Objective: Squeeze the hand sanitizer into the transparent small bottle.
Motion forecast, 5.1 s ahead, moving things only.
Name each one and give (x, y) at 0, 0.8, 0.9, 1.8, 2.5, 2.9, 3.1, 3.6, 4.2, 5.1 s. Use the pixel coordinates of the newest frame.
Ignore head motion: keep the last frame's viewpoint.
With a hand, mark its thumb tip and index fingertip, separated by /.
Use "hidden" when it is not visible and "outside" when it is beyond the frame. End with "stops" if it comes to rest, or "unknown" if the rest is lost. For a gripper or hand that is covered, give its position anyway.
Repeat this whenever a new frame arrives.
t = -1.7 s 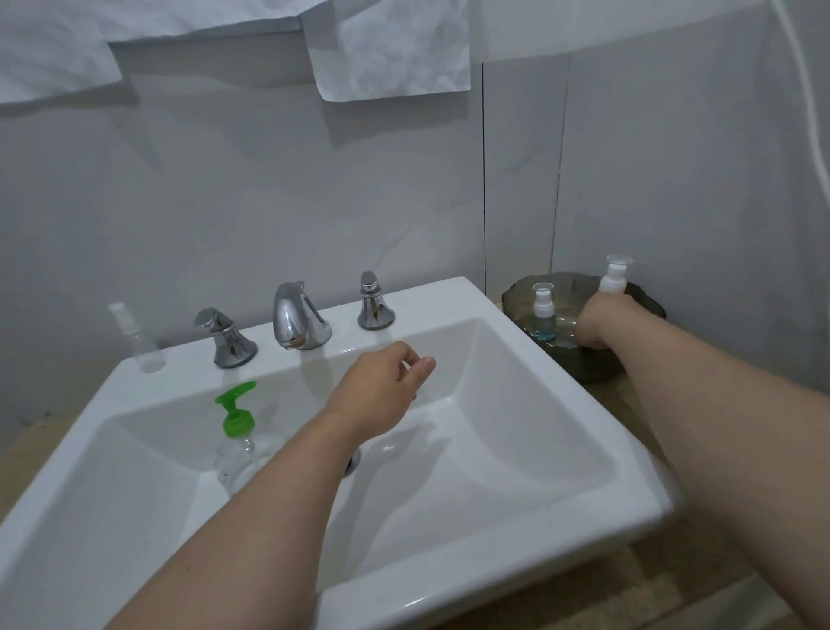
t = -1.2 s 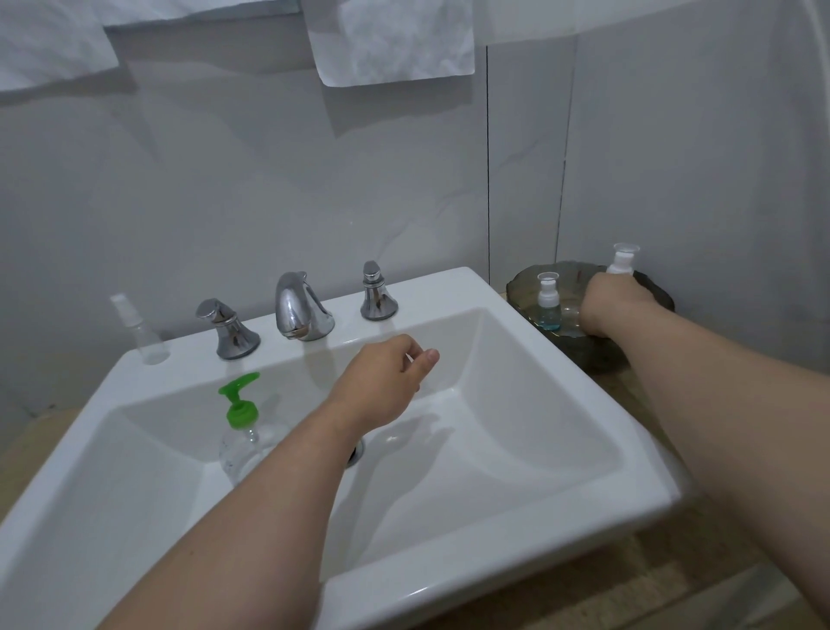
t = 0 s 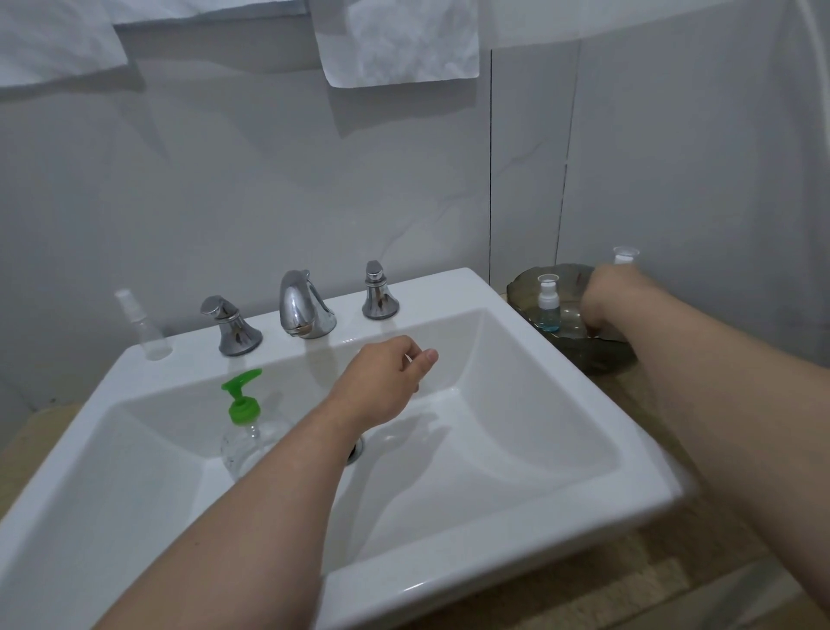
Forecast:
small transparent bottle: (152, 338) (152, 338) (152, 338) (146, 329) (292, 308) (355, 398) (346, 384) (335, 375) (343, 370) (355, 357)
white spray cap: (130, 305) (130, 305) (130, 305) (130, 305) (342, 272) (392, 392) (375, 389) (378, 369) (403, 350) (426, 291)
left hand: (430, 347)/(420, 369) (384, 380)/(380, 405) (372, 386)/(369, 407) (176, 321)/(107, 316) (287, 322)/(290, 276) (366, 399)/(342, 387) (356, 390)/(344, 373) (323, 347)/(319, 393) (319, 341)/(318, 376) (346, 357)/(334, 356)
right hand: (597, 331)/(603, 313) (461, 285)/(460, 309) (441, 292)/(439, 320) (391, 322)/(393, 356) (426, 326)/(412, 357) (414, 335)/(394, 385) (364, 364)/(374, 405) (374, 344)/(373, 366) (401, 333)/(389, 348) (415, 294)/(442, 273)

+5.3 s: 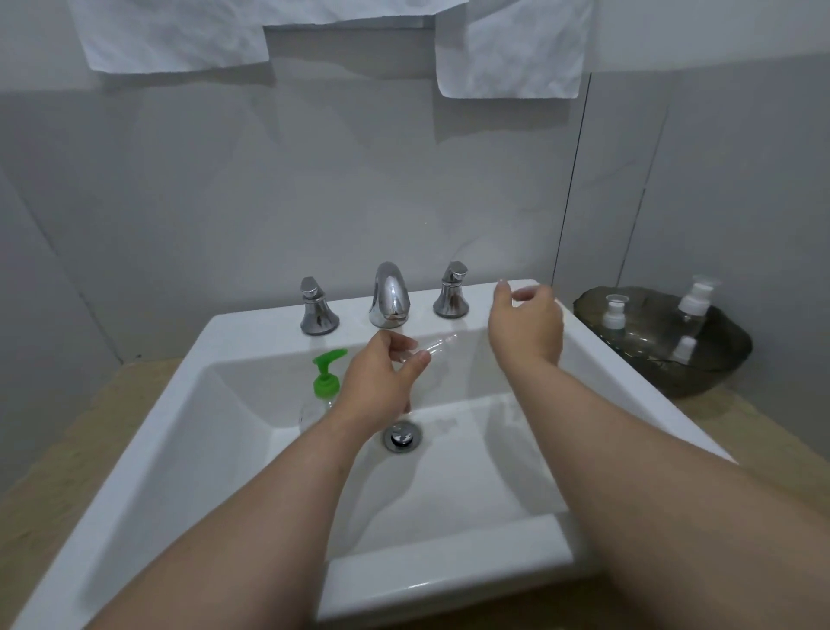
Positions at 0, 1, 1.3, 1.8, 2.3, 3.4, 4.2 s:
small transparent bottle: (425, 351) (447, 372) (446, 379) (446, 384) (420, 401) (416, 399) (426, 412)
clear hand sanitizer bottle with green pump: (320, 410) (320, 410) (320, 410) (354, 438) (332, 454) (347, 450) (357, 459)
left hand: (422, 348)/(410, 346) (309, 364)/(338, 363) (294, 339)/(303, 349) (331, 330)/(343, 385) (365, 351)/(365, 391) (396, 344)/(387, 399) (411, 367)/(390, 423)
right hand: (502, 282)/(511, 298) (433, 372)/(451, 371) (426, 385)/(444, 376) (443, 399)/(446, 402) (424, 425)/(429, 416) (428, 401)/(416, 399) (433, 412)/(422, 420)

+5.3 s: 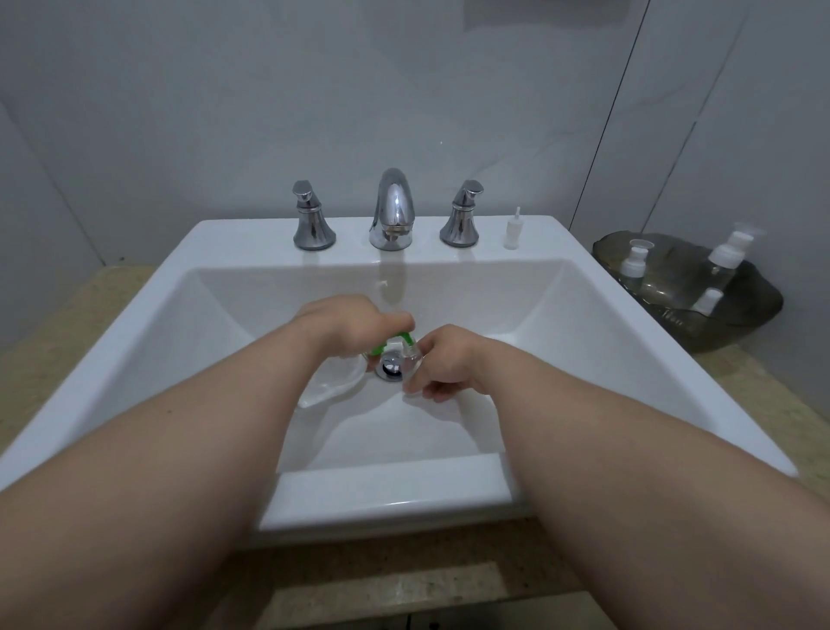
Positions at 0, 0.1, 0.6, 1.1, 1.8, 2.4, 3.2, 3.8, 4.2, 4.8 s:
left hand: (408, 317)/(370, 357) (409, 317)/(369, 356) (400, 311)/(368, 353) (397, 313)/(367, 354) (399, 314)/(367, 354) (392, 312)/(366, 352) (409, 314)/(368, 351) (398, 315)/(368, 351) (396, 313)/(366, 353) (408, 315)/(368, 355)
right hand: (411, 392)/(405, 376) (412, 393)/(404, 375) (410, 385)/(408, 369) (412, 384)/(404, 366) (405, 388)/(400, 372) (403, 385)/(400, 370) (433, 361)/(425, 364) (445, 366)/(418, 377) (441, 369)/(415, 374) (434, 371)/(418, 377)

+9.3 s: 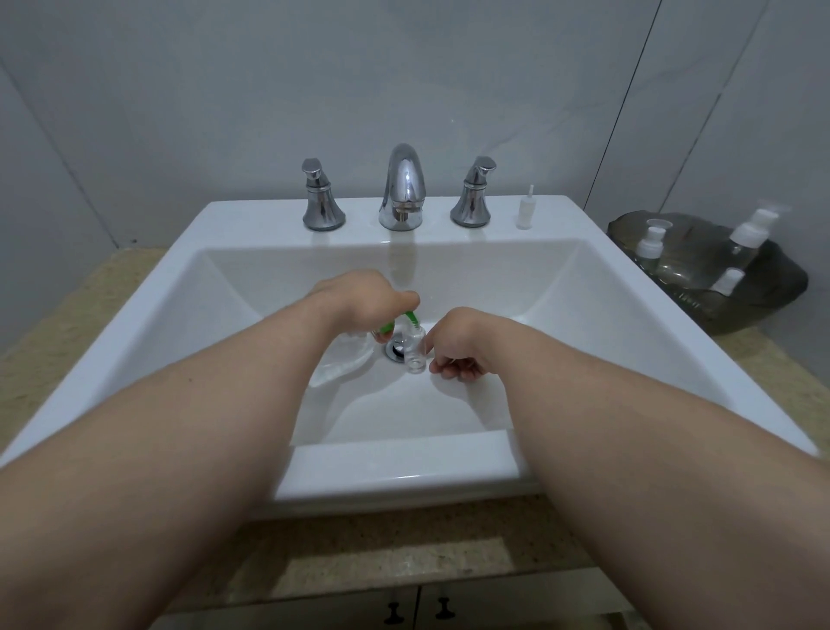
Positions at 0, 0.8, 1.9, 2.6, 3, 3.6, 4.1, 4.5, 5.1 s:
small transparent bottle: (415, 352) (414, 351) (414, 351) (416, 352) (416, 351) (428, 342) (428, 338) (427, 343) (423, 346)
left hand: (407, 296)/(384, 332) (413, 296)/(380, 334) (404, 295)/(382, 331) (421, 272)/(389, 315) (406, 312)/(391, 320) (412, 307)/(401, 298) (415, 292)/(392, 321) (418, 270)/(387, 319) (423, 288)/(380, 323)
right hand: (438, 356)/(423, 356) (439, 358)/(424, 359) (440, 356)/(422, 358) (427, 373)/(421, 368) (413, 373)/(419, 365) (423, 360)/(435, 354) (422, 357)/(431, 356) (422, 355)/(426, 352) (420, 370)/(418, 357)

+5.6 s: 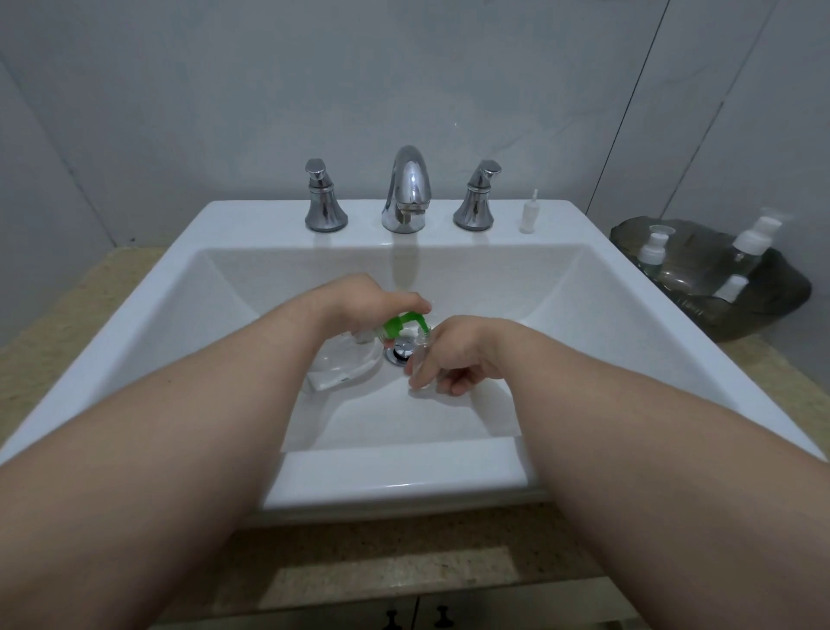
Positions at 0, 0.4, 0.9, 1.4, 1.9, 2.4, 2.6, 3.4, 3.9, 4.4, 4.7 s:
right hand: (417, 388)/(412, 375) (416, 390)/(410, 374) (432, 389)/(419, 369) (460, 359)/(430, 364) (465, 355)/(431, 363) (461, 356)/(429, 363) (446, 361)/(428, 363) (461, 360)/(427, 363) stops

